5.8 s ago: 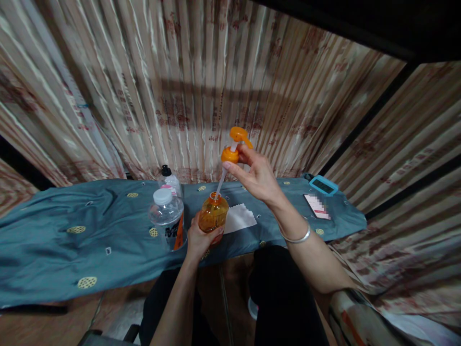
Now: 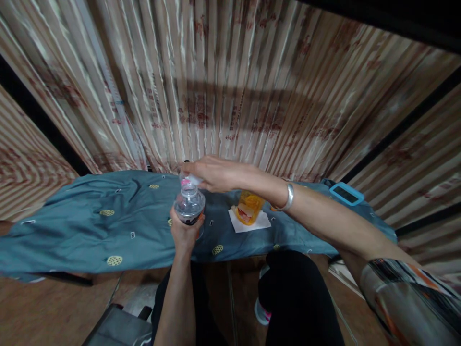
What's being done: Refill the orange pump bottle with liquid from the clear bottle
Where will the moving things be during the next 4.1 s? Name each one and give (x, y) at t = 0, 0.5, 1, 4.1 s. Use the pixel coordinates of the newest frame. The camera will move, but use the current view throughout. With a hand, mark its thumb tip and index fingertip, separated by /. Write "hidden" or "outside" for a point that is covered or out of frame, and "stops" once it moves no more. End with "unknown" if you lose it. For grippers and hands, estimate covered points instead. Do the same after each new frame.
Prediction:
orange translucent bottle: (249, 207) (249, 207) (249, 207) (242, 199)
large clear bottle with orange label: hidden hidden (187, 209) (271, 213)
white bottle cap: (194, 180) (278, 223) (283, 225) (290, 219)
right hand: (199, 184)/(187, 179) (273, 224)/(276, 220) (277, 224)/(279, 217) (294, 225)/(272, 228)

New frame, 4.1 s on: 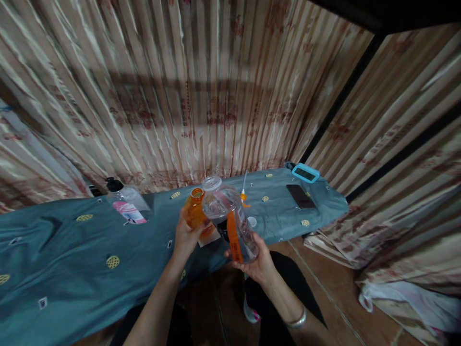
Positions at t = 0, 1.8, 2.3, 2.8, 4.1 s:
orange translucent bottle: (197, 212) hidden (210, 208) (208, 209) hidden
large clear bottle with orange label: (230, 221) (256, 236) (256, 240) (257, 243) (264, 246)
right hand: (254, 231)/(236, 236) (280, 250)/(270, 248) (285, 262)/(277, 255) (286, 283)/(278, 263) (288, 297)/(284, 265)

